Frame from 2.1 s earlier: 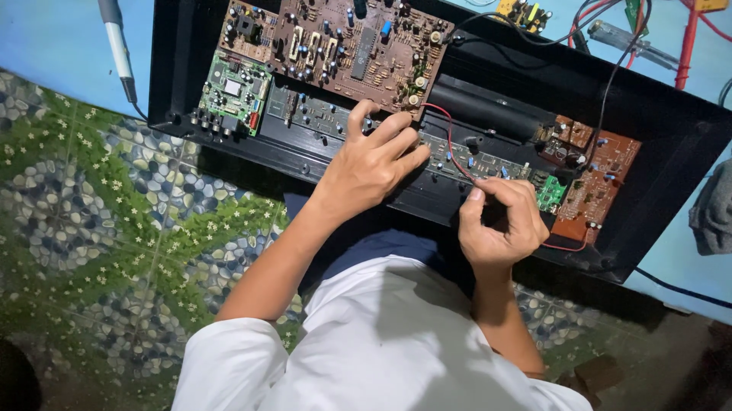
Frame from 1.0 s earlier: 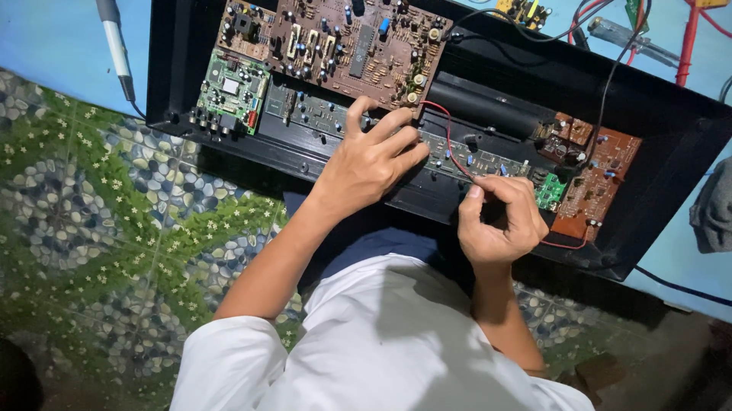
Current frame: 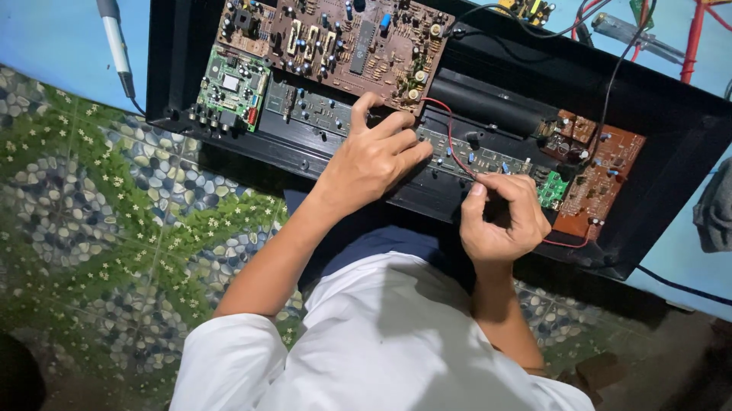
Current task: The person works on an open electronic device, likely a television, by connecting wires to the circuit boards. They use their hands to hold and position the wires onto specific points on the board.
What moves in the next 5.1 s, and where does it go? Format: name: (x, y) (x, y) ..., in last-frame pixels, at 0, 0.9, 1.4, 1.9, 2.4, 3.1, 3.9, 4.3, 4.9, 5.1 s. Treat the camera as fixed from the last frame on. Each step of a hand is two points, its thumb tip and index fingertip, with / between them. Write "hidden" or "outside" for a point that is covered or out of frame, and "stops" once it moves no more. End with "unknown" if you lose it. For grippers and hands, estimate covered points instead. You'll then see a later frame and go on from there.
short thin brown jumper wire: (445, 170) (446, 171) (446, 172) (445, 170) (444, 170) (435, 171) (422, 181) (441, 187) (613, 245) (528, 262)
left hand: (422, 144)/(433, 144) (421, 146)/(436, 144) (424, 148)/(434, 146) (426, 148)/(436, 148) (425, 148)/(430, 147) (421, 164)/(429, 160) (397, 176)/(408, 174) (392, 177)/(394, 176) (400, 230)/(401, 220) (415, 245)/(417, 228)
right hand: (479, 178)/(478, 180) (479, 179)/(480, 180) (480, 179)/(480, 180) (479, 178)/(479, 179) (477, 176)/(476, 178) (449, 172)/(457, 162) (443, 181)/(443, 182) (494, 193)/(497, 197) (666, 263)/(668, 239) (563, 258)/(596, 248)

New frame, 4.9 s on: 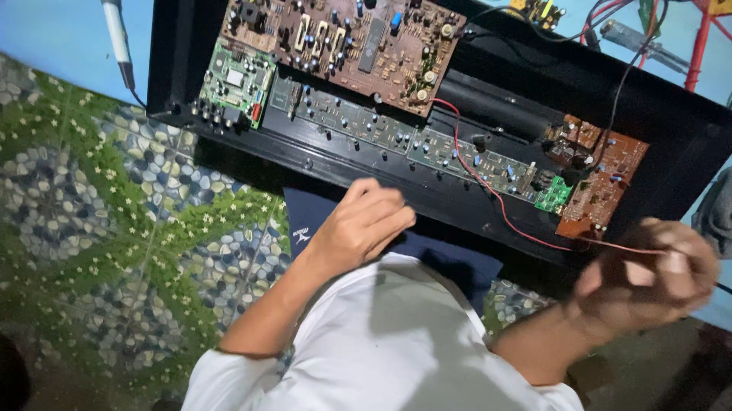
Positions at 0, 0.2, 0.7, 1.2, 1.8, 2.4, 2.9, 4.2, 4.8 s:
short thin brown jumper wire: (621, 247) (537, 262) (447, 258) (450, 253) (432, 262) (476, 247) (452, 229) (450, 224) (431, 193)
left hand: (409, 225)/(411, 215) (424, 241)/(428, 223) (443, 264)/(431, 268) (437, 263)/(428, 268) (435, 273)/(420, 282) (438, 264)/(417, 276) (433, 266)/(438, 244) (424, 242)/(404, 246) (413, 194)/(399, 199)
right hand: (675, 265)/(677, 242) (573, 258)/(607, 248) (457, 260)/(466, 258) (500, 243)/(503, 237) (439, 270)/(438, 266) (524, 227)/(520, 237) (486, 229)/(482, 228) (459, 206)/(504, 183) (453, 187)/(448, 184)

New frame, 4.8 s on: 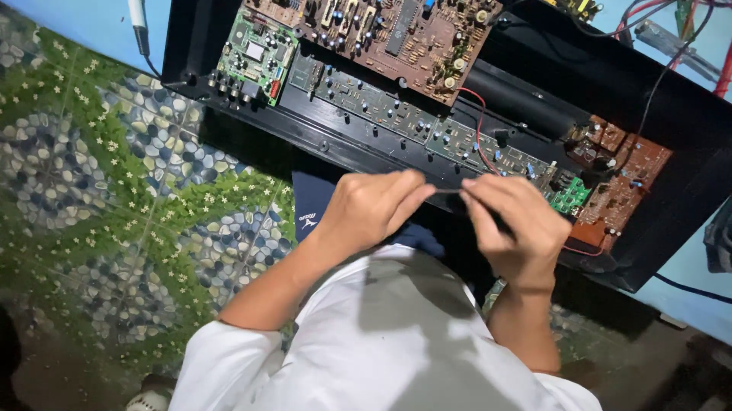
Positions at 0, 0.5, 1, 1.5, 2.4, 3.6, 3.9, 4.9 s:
short thin brown jumper wire: (447, 191) (466, 113) (444, 110) (468, 155) (489, 172) (425, 96) (434, 93) (298, 209)
left hand: (431, 190)/(415, 195) (435, 129)/(436, 102) (414, 112)/(420, 86) (440, 170)/(453, 154) (451, 196)/(473, 178) (384, 107)/(384, 90) (374, 134)/(381, 117) (270, 232)/(295, 247)
right hand: (469, 187)/(465, 183) (492, 129)/(495, 116) (467, 113)/(469, 103) (478, 154)/(474, 135) (479, 158)/(484, 144) (471, 106)/(466, 92) (487, 86)/(477, 73) (346, 234)/(337, 232)

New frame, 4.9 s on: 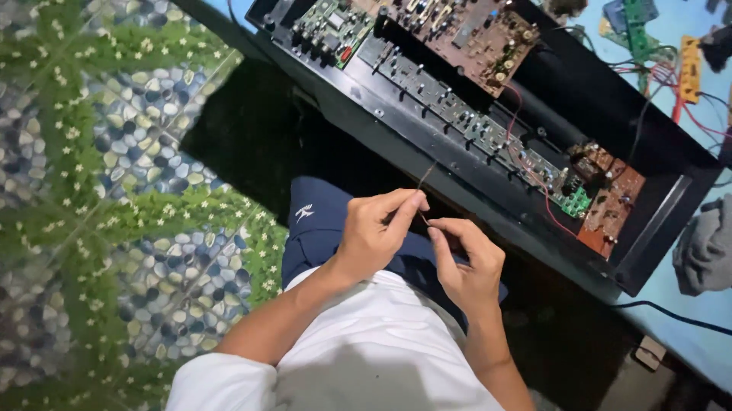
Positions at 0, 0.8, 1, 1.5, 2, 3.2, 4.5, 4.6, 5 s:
short thin brown jumper wire: (420, 194) (437, 213) (436, 241) (465, 239) (504, 240) (483, 246) (480, 244) (479, 250) (488, 248)
left hand: (415, 197)/(424, 215) (461, 259)/(472, 245) (447, 254)/(452, 240) (493, 260)/(469, 265) (498, 249)/(492, 241) (476, 260)/(488, 250) (487, 226)/(467, 254) (486, 236)/(465, 257) (477, 241)/(456, 261)
right hand: (437, 227)/(432, 224) (468, 242)/(462, 243) (466, 258)/(464, 252) (495, 263)/(496, 253) (519, 255)/(518, 233) (490, 254)/(501, 242) (493, 236)/(499, 235) (495, 242)/(500, 238) (503, 243)/(507, 247)

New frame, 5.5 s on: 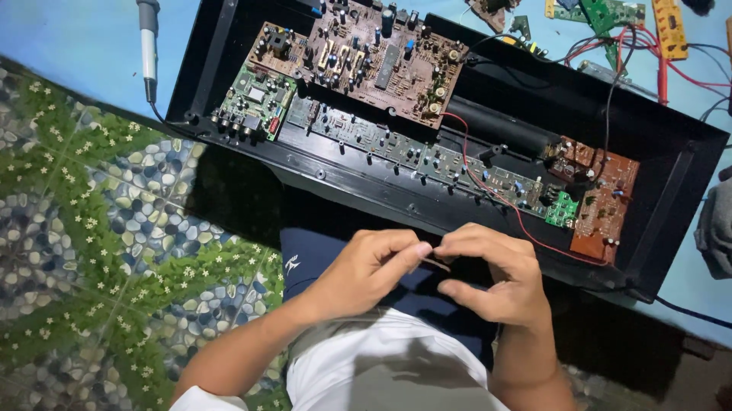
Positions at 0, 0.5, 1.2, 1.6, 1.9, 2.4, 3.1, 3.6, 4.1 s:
short thin brown jumper wire: (432, 261) (435, 232) (463, 190) stops
left hand: (422, 249)/(406, 275) (429, 247)/(436, 228) (440, 160)/(448, 154) (419, 160)/(436, 156) (424, 160)/(445, 155) (426, 163)/(446, 159) (429, 169)/(442, 165) (426, 168)/(433, 167) (427, 169)/(441, 166)
right hand: (437, 280)/(440, 254) (447, 229)/(446, 232) (493, 192)/(494, 192) (491, 193)/(492, 192) (487, 192)/(487, 194) stops

